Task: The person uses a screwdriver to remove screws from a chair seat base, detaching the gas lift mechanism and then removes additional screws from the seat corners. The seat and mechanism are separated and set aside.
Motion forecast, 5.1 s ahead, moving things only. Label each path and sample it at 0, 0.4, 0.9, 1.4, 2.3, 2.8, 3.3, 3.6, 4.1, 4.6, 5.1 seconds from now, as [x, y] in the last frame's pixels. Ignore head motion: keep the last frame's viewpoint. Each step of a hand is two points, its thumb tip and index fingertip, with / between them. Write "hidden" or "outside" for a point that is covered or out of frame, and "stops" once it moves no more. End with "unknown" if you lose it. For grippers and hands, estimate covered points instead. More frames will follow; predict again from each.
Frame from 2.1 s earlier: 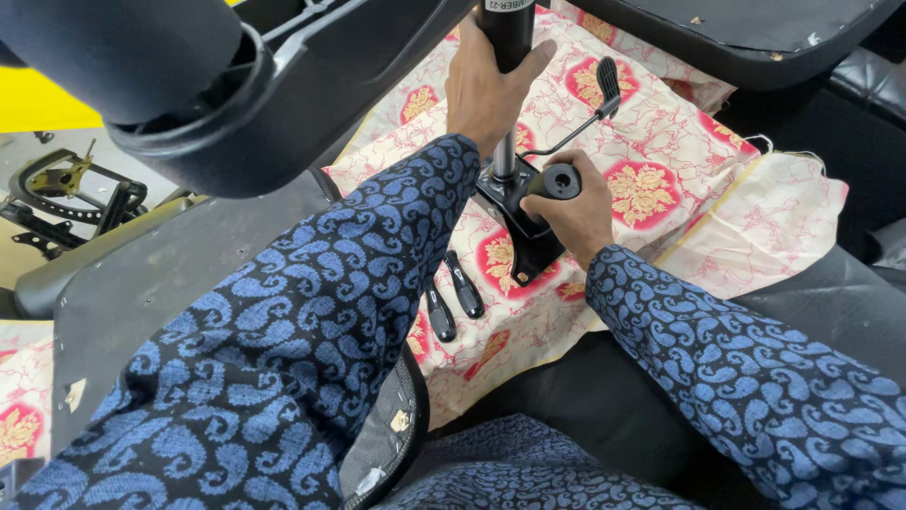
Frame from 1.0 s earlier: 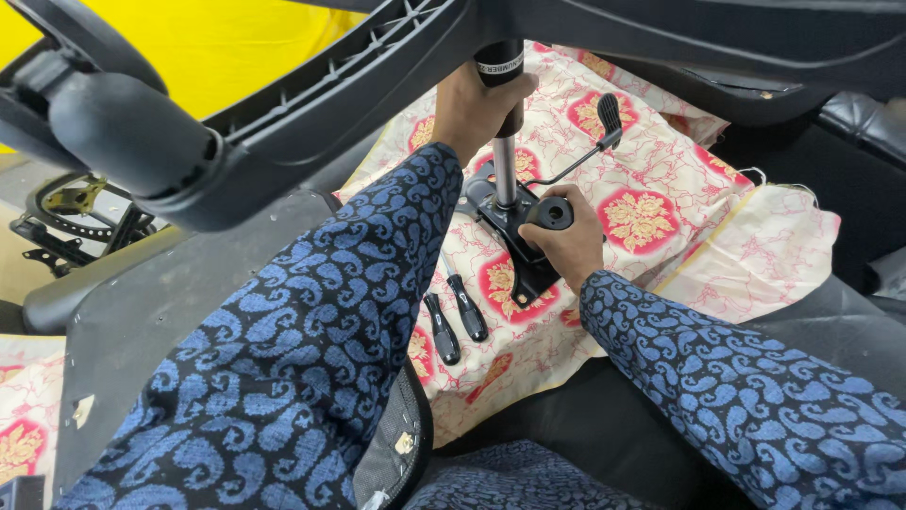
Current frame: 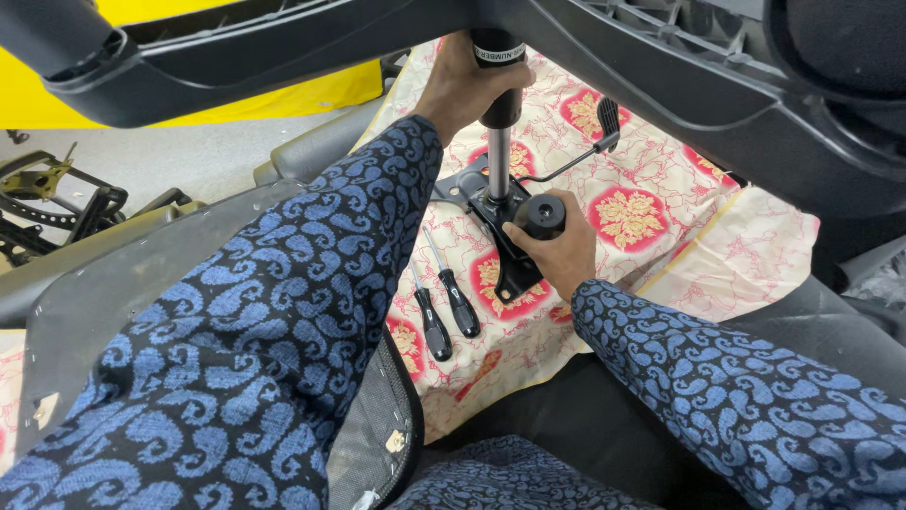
chair base with gas lift and tilt mechanism: [498, 139] [499, 136] [462, 142] stops
long black-handled screwdriver: [428, 306] [428, 306] [428, 306] [435, 300] [394, 269] [117, 331] outside [32, 387] outside outside outside
left hand: [527, 77]/[507, 38] [540, 77]/[515, 40] [348, 234]/[326, 208] [241, 345]/[205, 296] [242, 363]/[200, 311] [236, 367]/[200, 318] [228, 364]/[197, 318] [227, 364]/[199, 317] [329, 439]/[344, 354] [335, 477]/[356, 381] [340, 454]/[367, 390]
right hand: [507, 228]/[541, 202] [512, 228]/[549, 201] [501, 240]/[521, 230] [487, 275]/[499, 261] [470, 247]/[471, 253] [341, 208]/[372, 166] [252, 257]/[239, 197] [328, 246]/[328, 201] [333, 285]/[331, 235] [332, 309]/[340, 255] [364, 331]/[382, 297]

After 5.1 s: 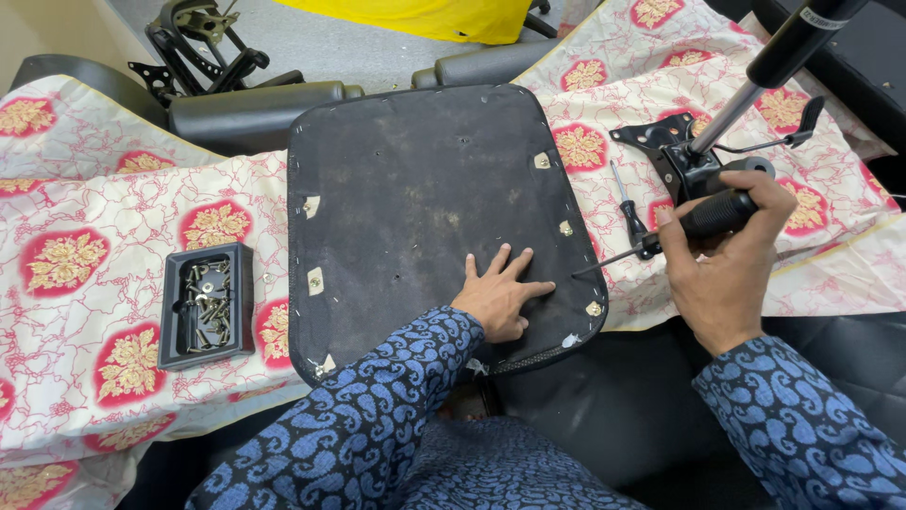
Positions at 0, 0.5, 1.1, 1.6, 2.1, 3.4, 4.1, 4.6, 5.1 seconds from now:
long black-handled screwdriver: [662, 239] [667, 251] [678, 259] [671, 264] [667, 257] [648, 256] stops
left hand: [519, 330]/[552, 288] [535, 349]/[577, 314] [529, 349]/[569, 302] [530, 350]/[569, 302] [534, 349]/[570, 302] stops
right hand: [664, 217]/[730, 186] [666, 227]/[724, 194] [680, 236]/[747, 207] [672, 241]/[737, 203] [673, 228]/[735, 187] [660, 226]/[698, 191] [682, 207]/[707, 176] [671, 205]/[693, 188] [669, 210]/[693, 189]

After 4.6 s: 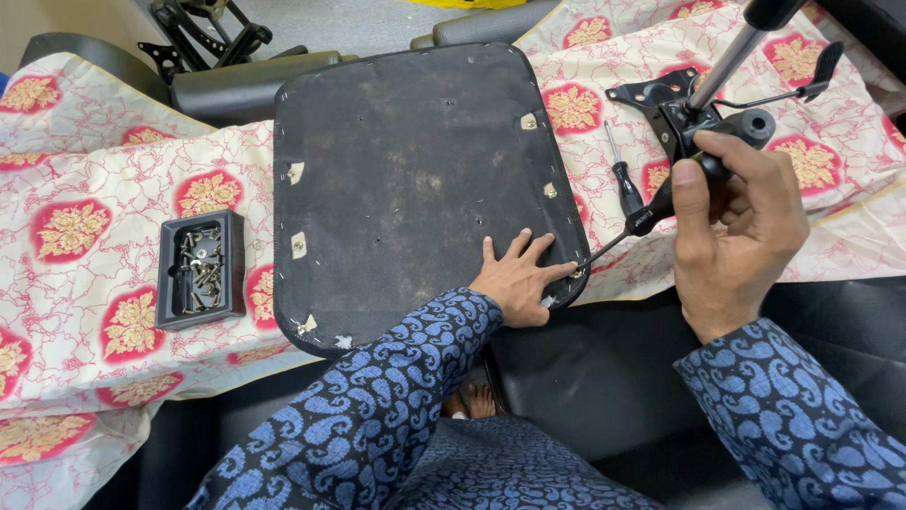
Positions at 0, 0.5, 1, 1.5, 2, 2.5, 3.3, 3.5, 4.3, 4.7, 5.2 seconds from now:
right hand: [679, 160]/[704, 141] [676, 165]/[702, 141] [688, 161]/[714, 145] [695, 167]/[716, 157] [698, 167]/[722, 151] [698, 154]/[720, 135] [692, 164]/[704, 140] [671, 164]/[701, 142] [690, 165]/[720, 155] [701, 171]/[712, 145] [705, 167]/[720, 142]

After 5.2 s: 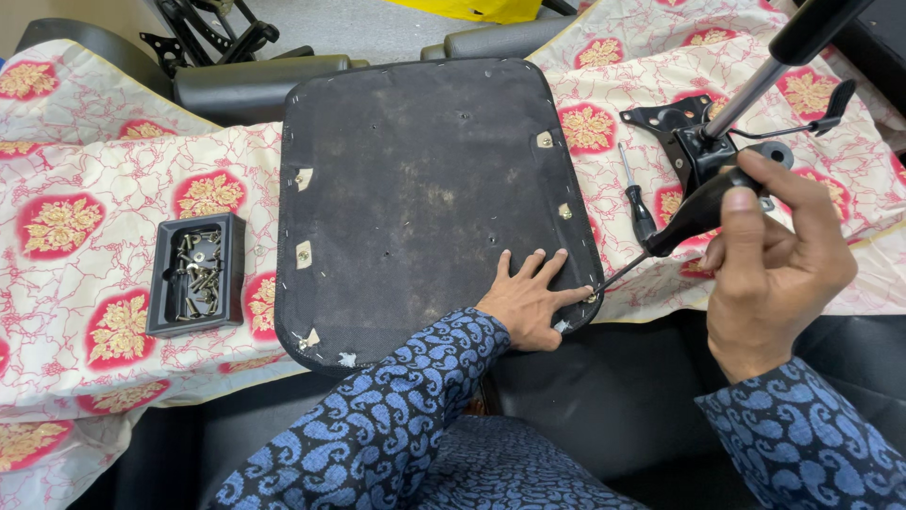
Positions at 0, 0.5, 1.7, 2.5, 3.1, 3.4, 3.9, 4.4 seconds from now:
right hand: [733, 198]/[749, 173] [748, 188]/[741, 164] [726, 177]/[729, 162] [755, 179]/[753, 161] [767, 184]/[758, 157] [737, 193]/[740, 173] [730, 184]/[743, 167] [729, 192]/[752, 173]

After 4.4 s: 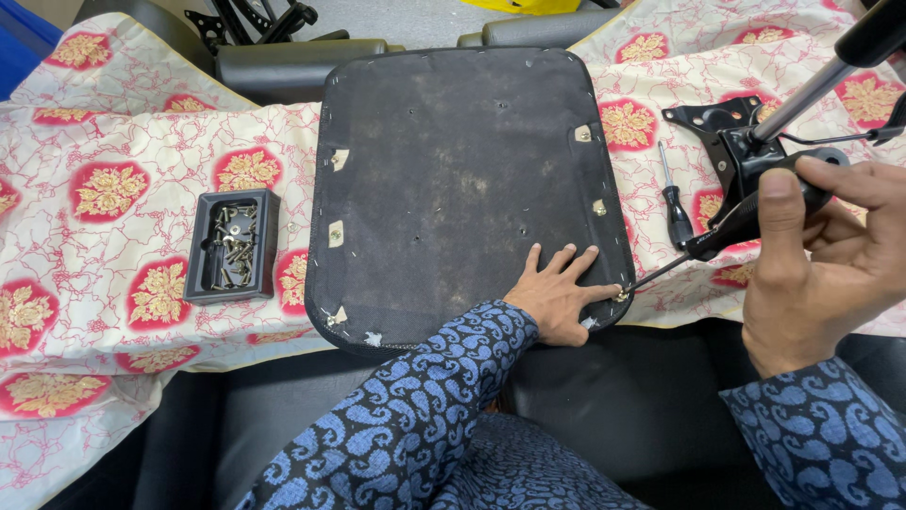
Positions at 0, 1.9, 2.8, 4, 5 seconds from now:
right hand: [779, 196]/[806, 178] [821, 201]/[818, 167] [802, 179]/[823, 153] [819, 191]/[814, 170] [823, 195]/[828, 172]

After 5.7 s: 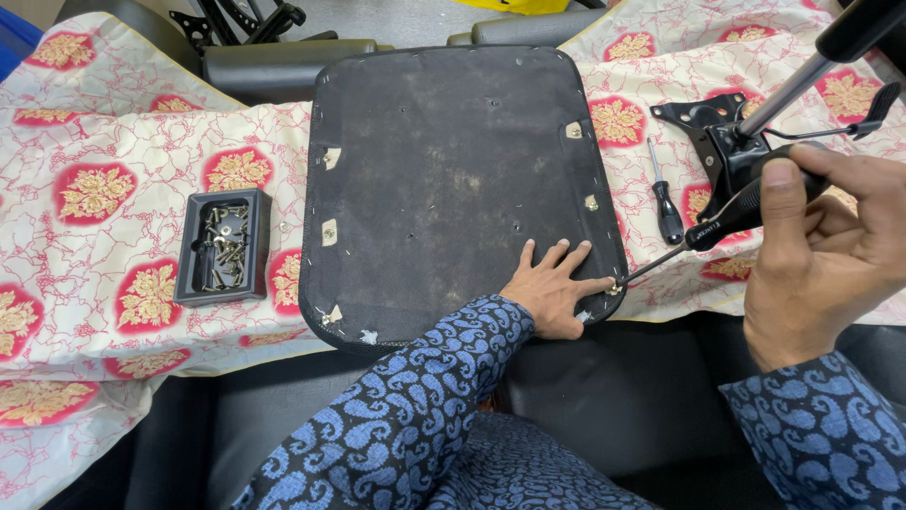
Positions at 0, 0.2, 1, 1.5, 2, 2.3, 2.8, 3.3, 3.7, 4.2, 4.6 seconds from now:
right hand: [780, 186]/[793, 168] [808, 180]/[817, 152] [772, 186]/[800, 171] [786, 185]/[805, 169] [811, 179]/[814, 143] [781, 187]/[800, 172] [794, 187]/[798, 163] [813, 183]/[818, 159] [830, 180]/[830, 146] [798, 184]/[822, 152] [786, 173]/[813, 149]

